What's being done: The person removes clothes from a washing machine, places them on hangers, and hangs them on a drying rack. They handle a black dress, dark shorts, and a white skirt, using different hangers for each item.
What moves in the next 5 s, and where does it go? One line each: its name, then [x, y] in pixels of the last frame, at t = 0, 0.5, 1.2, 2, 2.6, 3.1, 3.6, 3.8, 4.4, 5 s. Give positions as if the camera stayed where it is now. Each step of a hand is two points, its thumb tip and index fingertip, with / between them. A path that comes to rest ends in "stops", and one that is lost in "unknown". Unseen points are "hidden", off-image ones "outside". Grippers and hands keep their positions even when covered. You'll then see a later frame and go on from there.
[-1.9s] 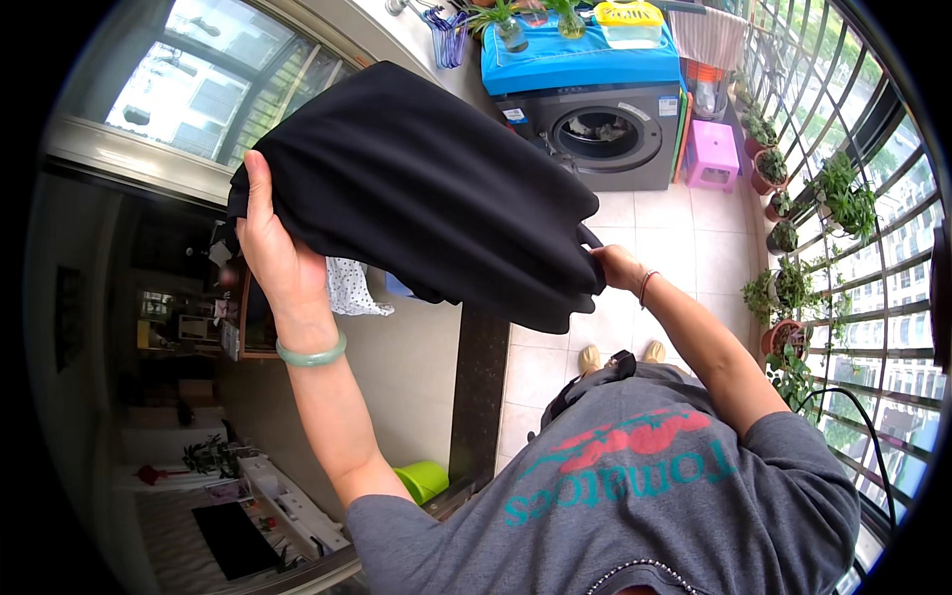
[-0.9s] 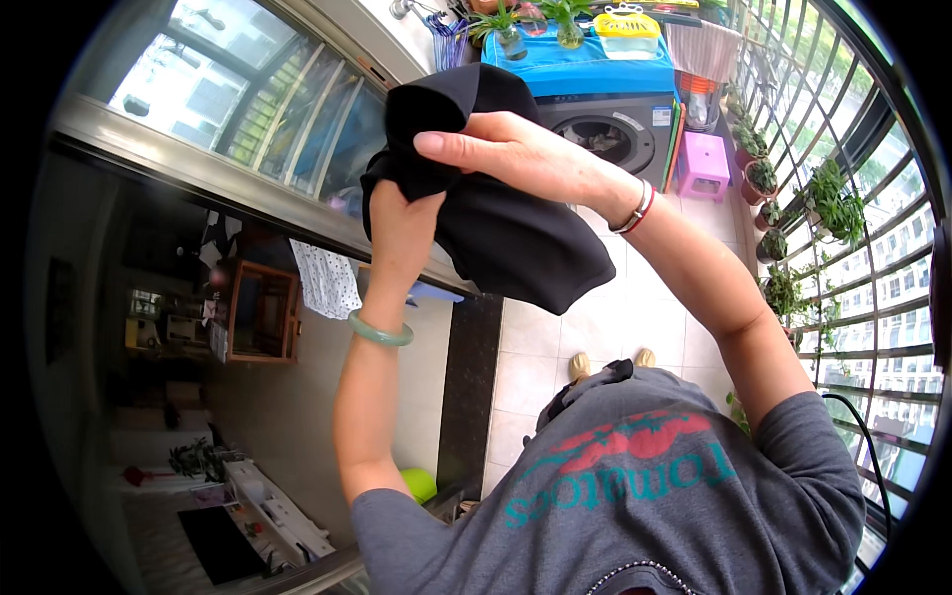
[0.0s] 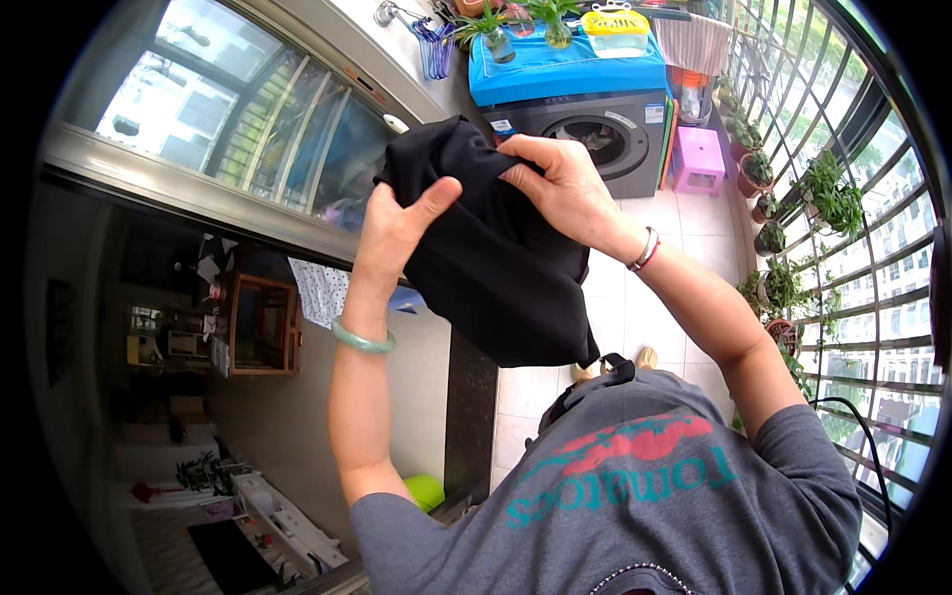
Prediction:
black strappy dress: [491, 245] [507, 209] [470, 231] [431, 181] [514, 245] [504, 222] [541, 224] [560, 246] [502, 218] [472, 238]
left hand: [446, 177]/[448, 167] [468, 219]/[461, 203] [372, 188]/[393, 173] [279, 142]/[310, 105] [416, 201]/[437, 183] [417, 182]/[433, 168] [461, 199]/[451, 213] [518, 232]/[505, 213] [385, 118]/[400, 118] [401, 132]/[412, 144]
right hand: [500, 173]/[503, 160] [440, 114]/[447, 106] [536, 169]/[536, 172] [504, 232]/[500, 226] [525, 133]/[512, 137] [516, 145]/[519, 155] [535, 59]/[511, 78] [524, 61]/[500, 81] [509, 92]/[520, 107] [479, 136]/[496, 166]

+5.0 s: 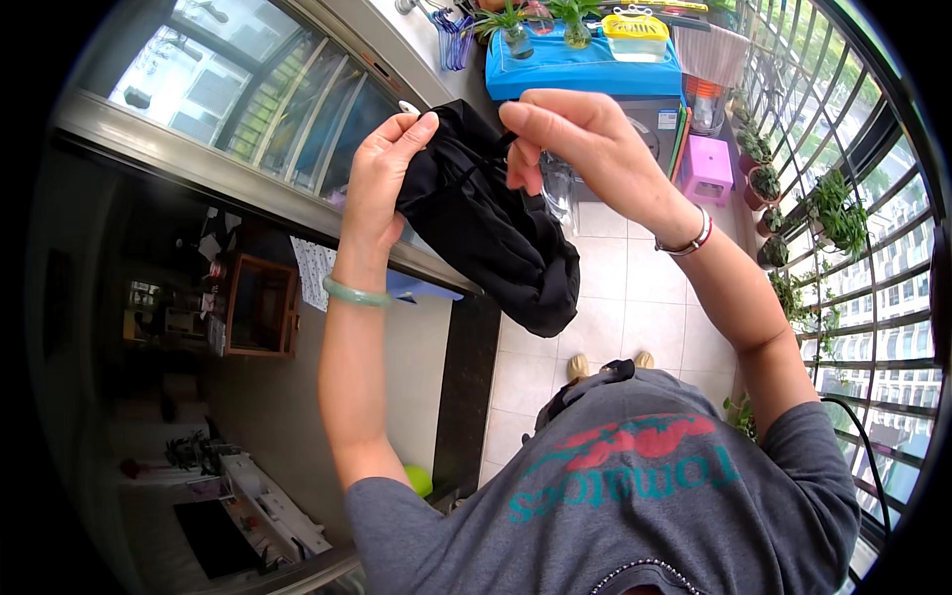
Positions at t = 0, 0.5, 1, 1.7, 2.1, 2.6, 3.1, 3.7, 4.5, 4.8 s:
black strappy dress: [488, 223] [537, 267] [521, 265] [487, 265] [473, 256] [468, 263] [482, 241] [552, 171] [533, 192] [508, 215]
left hand: [423, 113]/[433, 126] [378, 92]/[439, 131] [294, 55]/[360, 16] [216, 127]/[257, 76] [198, 152]/[231, 96] [196, 159]/[227, 90] [252, 146]/[246, 91] [551, 250]/[560, 213] [443, 93]/[466, 112] [379, 64]/[412, 71]
right hand: [506, 120]/[519, 152] [332, 91]/[359, 89] [512, 237]/[511, 238] [564, 257]/[602, 266] [601, 207]/[605, 204] [544, 236]/[548, 230] [547, 139]/[547, 145] [535, 45]/[517, 54] [533, 76]/[526, 88] [504, 111]/[514, 116]

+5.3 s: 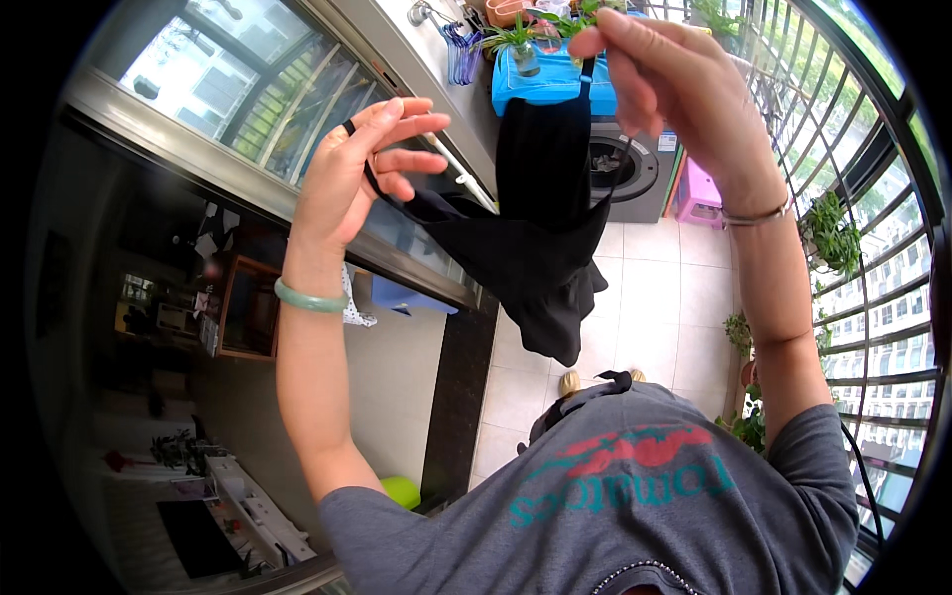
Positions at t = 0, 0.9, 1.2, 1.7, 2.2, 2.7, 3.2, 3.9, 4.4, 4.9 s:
black strappy dress: [535, 245] [539, 234] [523, 239] [504, 245] [540, 262] [562, 219] [598, 179] [671, 35] [730, 27] [742, 44]
left hand: [385, 104]/[419, 113] [314, 136]/[332, 117] [328, 144]/[325, 114] [260, 158]/[281, 132] [408, 121]/[407, 90] [404, 30]/[397, 8] [456, 29]/[442, 13] outside outside outside
right hand: [614, 18]/[581, 64] [561, 21]/[553, 49] [580, 32]/[569, 56] [557, 17]/[542, 39] [490, 99]/[463, 94] [548, 112]/[543, 136] [666, 62]/[659, 66] [668, 108]/[645, 117] [740, 126]/[730, 129] [746, 133]/[754, 136]

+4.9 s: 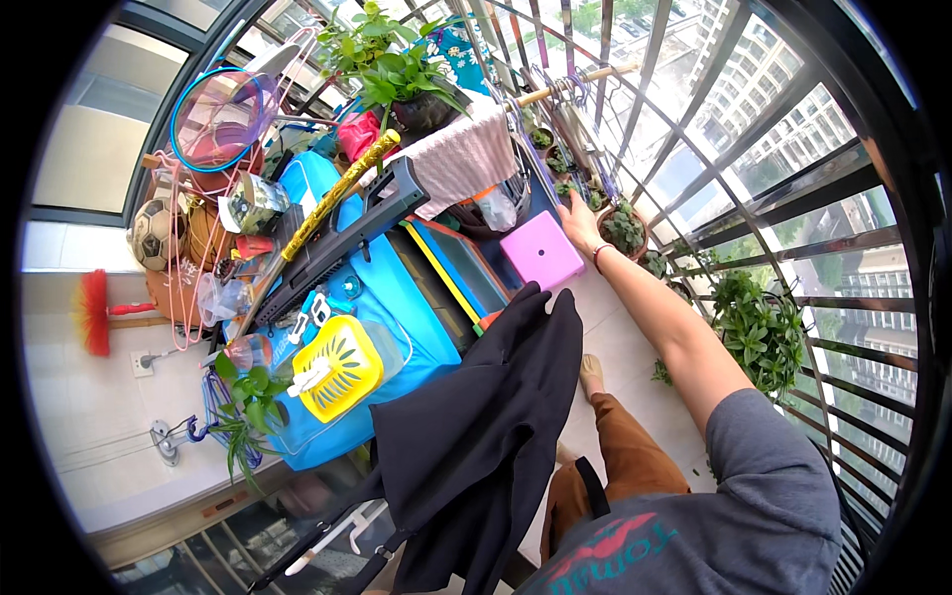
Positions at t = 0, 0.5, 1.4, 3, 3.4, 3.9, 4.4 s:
black strappy dress: [476, 431] [512, 309] [553, 416] outside hidden hidden hidden
blue notched hanger: hidden [541, 162] [579, 169] hidden hidden hidden hidden
left hand: outside [276, 587]/[239, 391] outside/[327, 425] unknown
right hand: [560, 205]/[572, 189] [554, 207]/[556, 204] [605, 253]/[606, 239] unknown

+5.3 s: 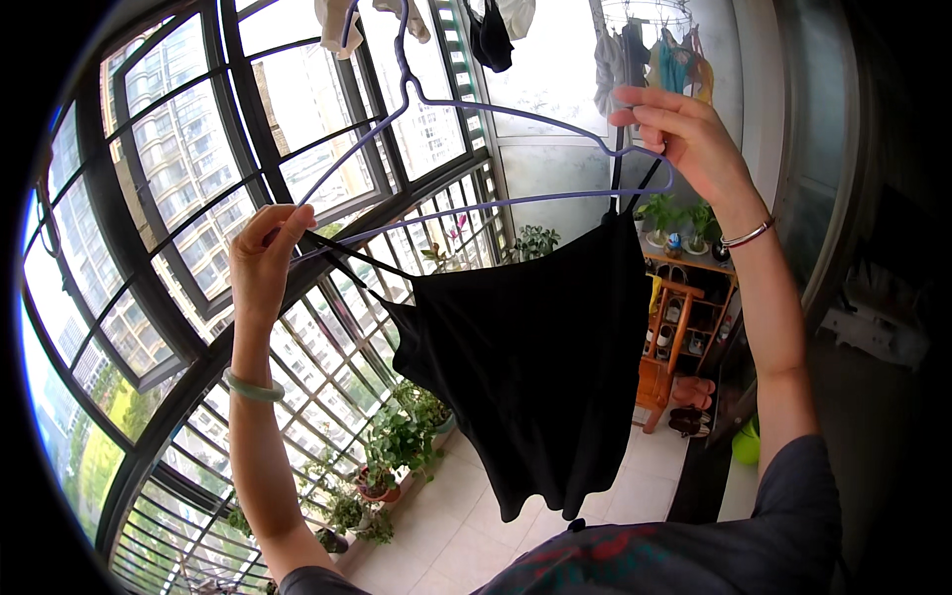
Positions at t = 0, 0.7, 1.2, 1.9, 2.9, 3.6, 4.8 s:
black strappy dress: [535, 364] [541, 352] [553, 328] [590, 280] [568, 140] [518, 110] [500, 102]
blue notched hanger: [446, 156] [493, 125] [554, 67] [563, 73] [527, 10] outside outside
left hand: [303, 210]/[305, 222] [352, 180]/[349, 193] [394, 108]/[398, 121] [482, 92]/[486, 98] [543, 159]/[525, 151] [501, 113]/[500, 109] [464, 113]/[464, 113]
right hand: [644, 110]/[618, 95] [633, 103]/[611, 87] [693, 87]/[668, 94] [690, 68]/[662, 70] outside outside outside

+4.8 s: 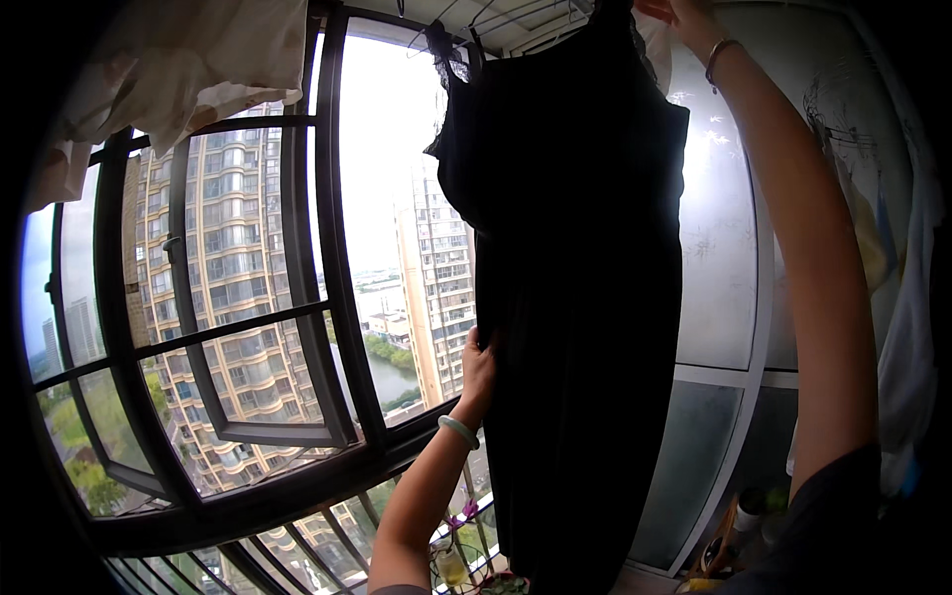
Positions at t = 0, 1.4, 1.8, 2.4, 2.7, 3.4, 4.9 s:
black strappy dress: [577, 320] [616, 389] stops
blue notched hanger: [528, 27] hidden hidden outside stops
dark purple wire hanger: hidden hidden hidden [459, 231] [428, 250] [419, 214] [367, 170]
black lace bra with hanger: [528, 141] [528, 141] [528, 141] [528, 141] [528, 141] [547, 136] [447, 112]
left hand: [499, 336]/[500, 332] [427, 341]/[434, 330] [433, 282]/[451, 263] [466, 240]/[486, 249] [438, 238]/[466, 229] [450, 201]/[459, 196] [410, 173]/[415, 172]

